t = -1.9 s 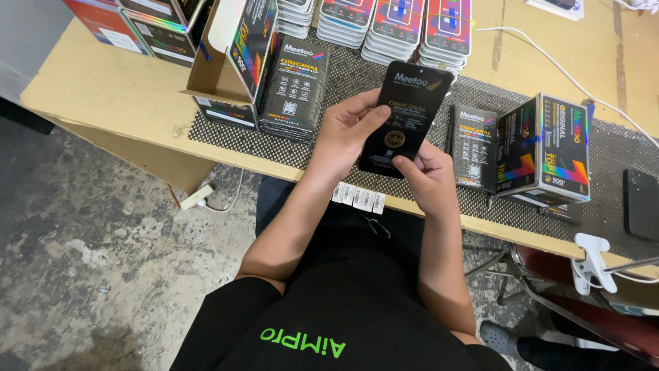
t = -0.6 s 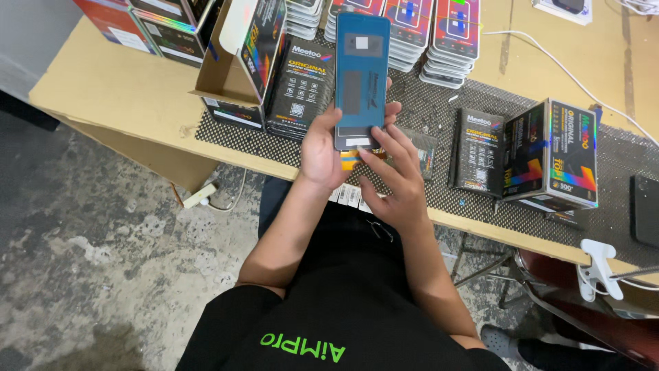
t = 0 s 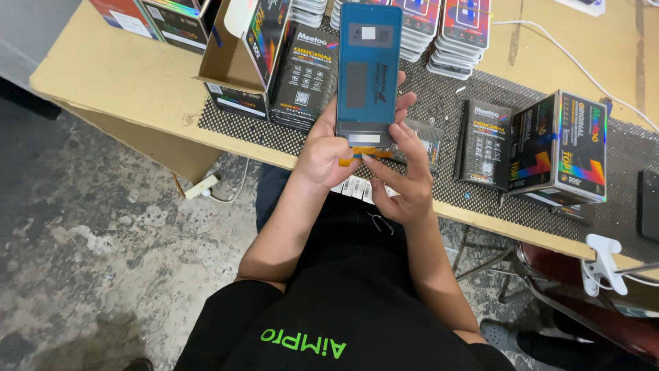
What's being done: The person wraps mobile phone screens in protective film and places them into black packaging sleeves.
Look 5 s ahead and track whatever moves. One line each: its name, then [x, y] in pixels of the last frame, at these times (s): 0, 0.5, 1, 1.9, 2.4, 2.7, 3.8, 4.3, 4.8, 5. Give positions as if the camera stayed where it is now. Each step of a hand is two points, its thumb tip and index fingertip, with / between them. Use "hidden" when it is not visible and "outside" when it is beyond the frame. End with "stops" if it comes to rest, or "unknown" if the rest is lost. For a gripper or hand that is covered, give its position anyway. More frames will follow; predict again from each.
phone screen with blue backing: [368, 76] [362, 73] [345, 71] [375, 92] [375, 102] [376, 105] [357, 94] [411, 117] [400, 132] [398, 134]
white barcode sticker: [388, 198] [388, 198] [388, 198] [391, 122] [386, 128] [386, 130] [360, 114] [416, 133] [404, 140] [401, 143]
left hand: [359, 163]/[382, 86] [342, 99]/[378, 70] [356, 102]/[342, 66] [369, 138]/[370, 111] [369, 145]/[367, 115] [370, 144]/[371, 109] [345, 127]/[344, 113] [420, 148]/[424, 147] [388, 163]/[372, 115] [392, 169]/[374, 126]
right hand: [373, 181]/[366, 167] [407, 237]/[392, 219] [409, 228]/[393, 212] [387, 127]/[402, 112] [385, 129]/[395, 124] [381, 127]/[393, 123] [445, 144]/[487, 96] [456, 151]/[455, 131] [438, 144]/[447, 127] [433, 144]/[443, 131]

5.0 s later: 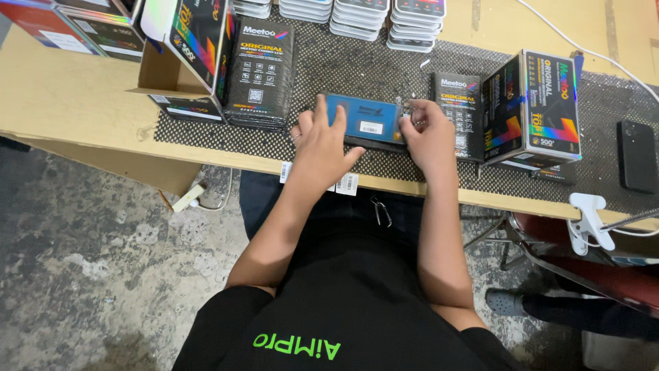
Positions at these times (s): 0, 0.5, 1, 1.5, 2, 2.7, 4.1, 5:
black pen: [478, 169] [478, 169] [478, 170] [511, 123] [503, 107] [436, 104] [425, 112] [427, 115]
left hand: [364, 157]/[340, 115] [393, 201]/[400, 164] [390, 208]/[400, 167] [389, 207]/[398, 169] [392, 208]/[401, 168] [393, 209]/[405, 165] [392, 217]/[405, 169] [391, 217]/[404, 169]
right hand: [404, 125]/[412, 110] [405, 137]/[421, 123] [464, 177]/[480, 180] [503, 175]/[516, 179] [492, 169]/[485, 142] [383, 126]/[389, 118] [376, 135]/[383, 128] [378, 137]/[385, 130]

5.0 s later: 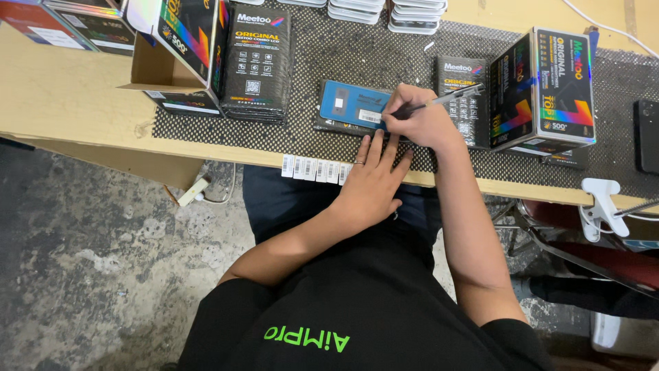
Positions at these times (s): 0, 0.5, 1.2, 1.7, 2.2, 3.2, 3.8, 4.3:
phone screen with blue backing: [361, 107] [361, 107] [361, 107] [361, 107] [361, 107] [372, 106] [499, 114] [526, 126]
black Meetoo packaging sleeve: [353, 128] [353, 128] [353, 128] [353, 128] [353, 128] [353, 128] [372, 119] [374, 91]
black pen: [435, 102] [470, 91] [462, 87] [459, 111] [422, 96] [437, 97] stops
left hand: [398, 208]/[411, 158] [398, 210]/[409, 160] [391, 195]/[394, 147] [372, 175]/[372, 133] [358, 158]/[348, 117] [369, 142]/[345, 84] [379, 157]/[374, 97] [354, 154]/[390, 142]
right hand: [383, 126]/[390, 119] [415, 102]/[424, 114] [459, 129]/[468, 90] [452, 125]/[466, 104] [427, 118]/[434, 102] [372, 150]/[404, 106] [461, 130]/[462, 127] [479, 140]/[501, 120]

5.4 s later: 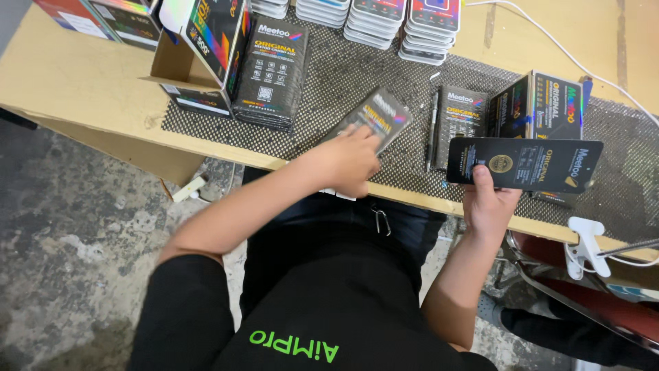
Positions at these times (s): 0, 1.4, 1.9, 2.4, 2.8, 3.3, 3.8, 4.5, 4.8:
phone screen with blue backing: [523, 164] [505, 148] [485, 163] [434, 166] hidden hidden hidden hidden hidden
black Meetoo packaging sleeve: [368, 129] [372, 164] [377, 159] [393, 164] [425, 142] [476, 126] [477, 128] [473, 124] [473, 124]
left hand: [365, 193]/[366, 182] [384, 208]/[412, 131] [396, 197]/[407, 123] [409, 210]/[418, 134] [419, 210]/[390, 92] [442, 217]/[449, 156] [439, 222]/[456, 178] [299, 161]/[295, 124] [281, 150]/[270, 113]
right hand: [479, 171]/[504, 157] [451, 168]/[468, 148] [438, 170]/[445, 140] [427, 190]/[436, 123] [359, 230]/[393, 130] [483, 168]/[496, 147] [457, 181]/[473, 158] [461, 185]/[474, 166] [452, 187]/[449, 181]

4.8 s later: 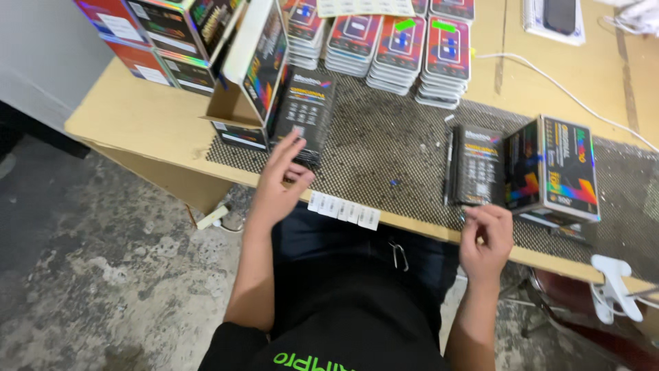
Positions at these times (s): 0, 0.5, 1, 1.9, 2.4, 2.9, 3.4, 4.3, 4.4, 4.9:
black Meetoo packaging sleeve: [304, 113] [314, 141] [370, 205] [400, 214] [364, 157] [396, 152] [407, 156] stops
phone screen with blue backing: hidden hidden hidden hidden [500, 205] [502, 205] [497, 205] [466, 222] [452, 227] [436, 183]
left hand: [313, 179]/[305, 147] [299, 174]/[297, 168] [343, 212]/[334, 209] [375, 231]/[382, 201] [358, 192]/[341, 149] [397, 228]/[407, 192] [398, 230]/[402, 202] [413, 210]/[426, 213] [411, 210]/[428, 236] [397, 218]/[432, 198]
right hand: [472, 222]/[469, 216] [463, 214]/[457, 215] [438, 230]/[440, 217] [419, 232]/[414, 237] [523, 236]/[517, 247] [526, 237]/[517, 233] [523, 236]/[512, 233] [500, 234]/[493, 248] [489, 229]/[486, 247] [482, 194]/[460, 204]

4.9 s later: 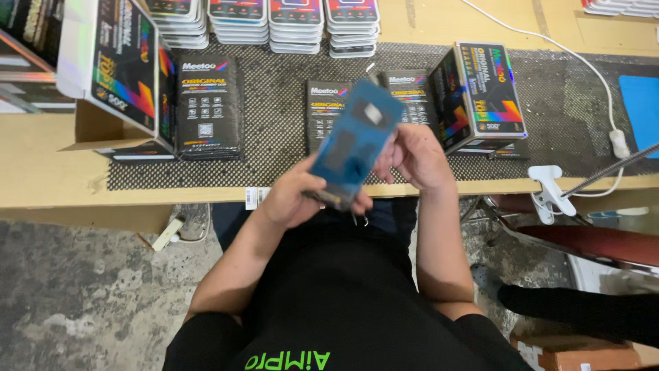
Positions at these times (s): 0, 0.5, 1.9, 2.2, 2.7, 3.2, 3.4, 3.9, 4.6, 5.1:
phone screen with blue backing: [355, 142] [315, 74] [337, 50] [329, 49] [318, 54] [312, 57] [319, 59] [326, 65] [320, 65] [335, 60]
left hand: [327, 191]/[356, 158] [332, 160]/[326, 90] [345, 107]/[365, 45] [332, 109]/[330, 64] [324, 114]/[345, 39] [329, 146]/[335, 64] [329, 162]/[321, 73] [337, 171]/[328, 86] [326, 171]/[319, 78] [344, 154]/[355, 79]
right hand: [406, 137]/[389, 153] [350, 168]/[342, 176] [339, 143]/[355, 157] [333, 150]/[351, 174] [332, 166]/[344, 186] [334, 169]/[341, 176] [334, 172]/[335, 172] [343, 177]/[334, 166] [330, 172]/[344, 190] [336, 170]/[351, 193]

